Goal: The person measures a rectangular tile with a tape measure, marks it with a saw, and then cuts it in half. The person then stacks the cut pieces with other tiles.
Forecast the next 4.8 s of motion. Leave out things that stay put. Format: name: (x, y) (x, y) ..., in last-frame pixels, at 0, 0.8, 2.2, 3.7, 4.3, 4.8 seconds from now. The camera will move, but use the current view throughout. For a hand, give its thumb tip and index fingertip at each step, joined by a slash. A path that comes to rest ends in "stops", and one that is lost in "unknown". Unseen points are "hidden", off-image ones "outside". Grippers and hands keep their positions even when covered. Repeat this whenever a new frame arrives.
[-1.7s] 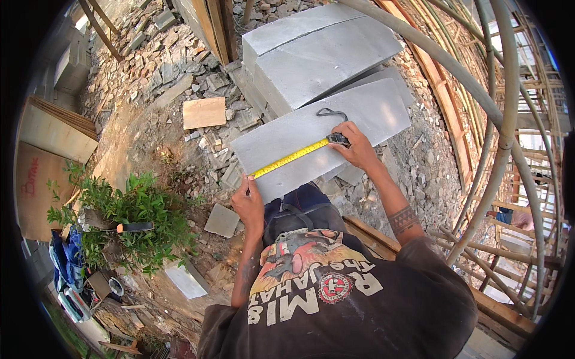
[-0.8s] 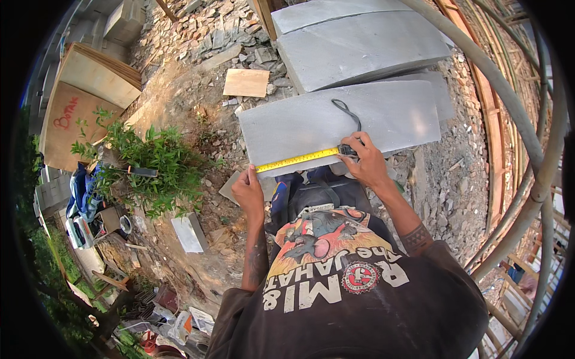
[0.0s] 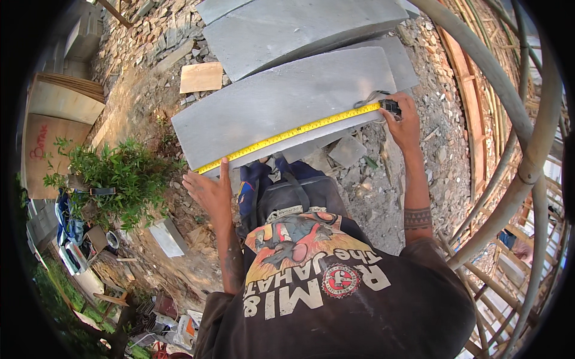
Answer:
black tape measure with yellow blade: (390, 107) (373, 109) (358, 115) (360, 117) (362, 116) (355, 116)
left hand: (225, 161)/(186, 173) (318, 126)/(317, 105) (323, 125)/(337, 116) (326, 127)/(340, 117) (328, 125)/(342, 115) (309, 133)/(305, 104)
right hand: (382, 111)/(389, 99) (378, 134)/(378, 130) (346, 138)/(348, 139) (337, 131)/(338, 134) (350, 159)/(354, 162) (342, 118)/(364, 108)

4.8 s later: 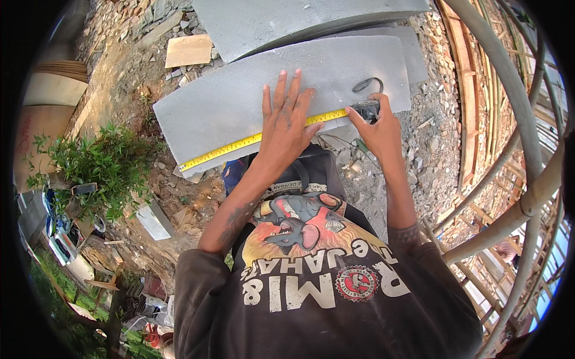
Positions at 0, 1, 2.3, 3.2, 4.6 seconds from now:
black tape measure with yellow blade: (364, 111) (365, 106) (362, 56) (364, 45) (352, 51)
left hand: (311, 124)/(310, 92) (170, 152)/(171, 150) (175, 106)/(158, 120) (184, 95)/(152, 91) (312, 60)/(307, 57)
right hand: (349, 111)/(372, 102) (350, 102)/(375, 98) (345, 58)/(374, 53) (343, 46)/(374, 41) (360, 70)/(366, 68)

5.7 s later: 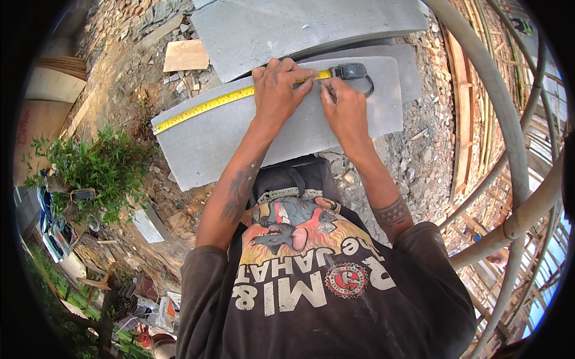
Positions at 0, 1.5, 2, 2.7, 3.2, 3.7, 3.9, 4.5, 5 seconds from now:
black tape measure with yellow blade: (349, 71) (350, 72) (350, 76) (327, 80) (221, 149) (243, 214) (231, 202) outside outside
blue hand saw with orange handle: (77, 195) (77, 195) (77, 195) (77, 195) (77, 195) (77, 195) (77, 195) (75, 193) (71, 208)
small metal marking nail: (321, 83) (317, 82) (323, 100) hidden hidden hidden hidden hidden (250, 175)
left hand: (311, 82)/(312, 75) (310, 80)/(308, 73) (311, 80)/(309, 74) (182, 108)/(150, 104) (116, 130)/(115, 124) (186, 182)/(189, 152) (153, 200)/(185, 184) (96, 177)/(84, 196) (90, 202)/(81, 201)
right hand: (324, 90)/(325, 85) (321, 86)/(324, 86) (325, 103)/(329, 103) (310, 84)/(340, 76) (213, 153)/(242, 137) (248, 198)/(266, 182) (237, 193)/(252, 182) outside (232, 173)/(228, 180)

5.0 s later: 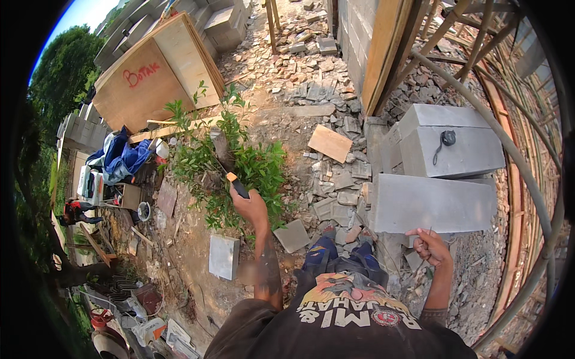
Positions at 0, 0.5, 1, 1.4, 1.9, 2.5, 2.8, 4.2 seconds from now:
black tape measure with yellow blade: (447, 137) (447, 137) (447, 137) (447, 137) (428, 116) (445, 143) stops
blue hand saw with orange handle: (228, 174) (263, 157) (480, 194) (471, 197) (452, 201) (463, 202) (415, 211) (445, 211)
left hand: (250, 189)/(235, 181) (319, 238)/(309, 229) (449, 247)/(445, 242) (443, 168)/(440, 155) (422, 126)/(421, 107) (425, 190)/(419, 177) (406, 212)/(395, 198) (441, 220)/(432, 213)
right hand: (420, 228)/(408, 235) (392, 238)/(373, 241) (444, 253)/(442, 250) (459, 253)/(443, 253) (442, 252)/(432, 254) (454, 255)/(449, 247) (427, 280)/(421, 271) (436, 278)/(432, 277)

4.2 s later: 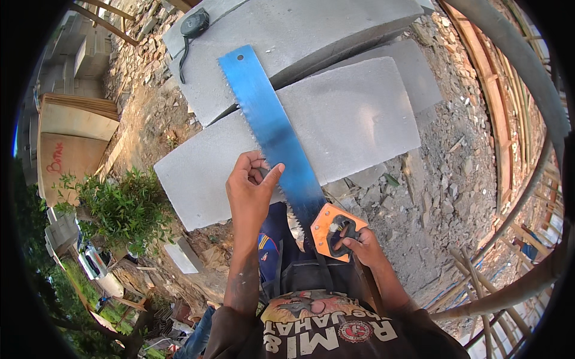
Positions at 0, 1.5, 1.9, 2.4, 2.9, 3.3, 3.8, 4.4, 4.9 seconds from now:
blue hand saw with orange handle: (284, 151) (294, 154) stops
left hand: (284, 170)/(265, 162) (324, 193)/(294, 123) (326, 194)/(295, 126) (325, 195)/(297, 125) (329, 192)/(294, 123) (329, 192)/(293, 122) (332, 195)/(293, 124) (332, 198)/(293, 124) unknown

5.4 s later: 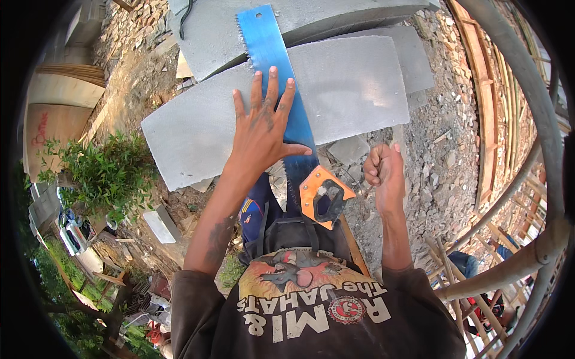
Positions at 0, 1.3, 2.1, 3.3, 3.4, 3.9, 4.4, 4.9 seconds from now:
small metal marking nail: hidden (299, 52) (301, 48) (315, 115) (316, 121) (354, 127) (306, 54) (296, 47)
left hand: (308, 155)/(289, 80) (307, 140)/(291, 60) (308, 137)/(292, 60) unknown
right hand: (393, 144)/(376, 162) (303, 53)/(303, 51) (307, 47)/(305, 48) (318, 112)/(317, 107) (320, 122)/(319, 117) (352, 132)/(349, 128) (305, 57)/(306, 55) (300, 52)/(299, 49)

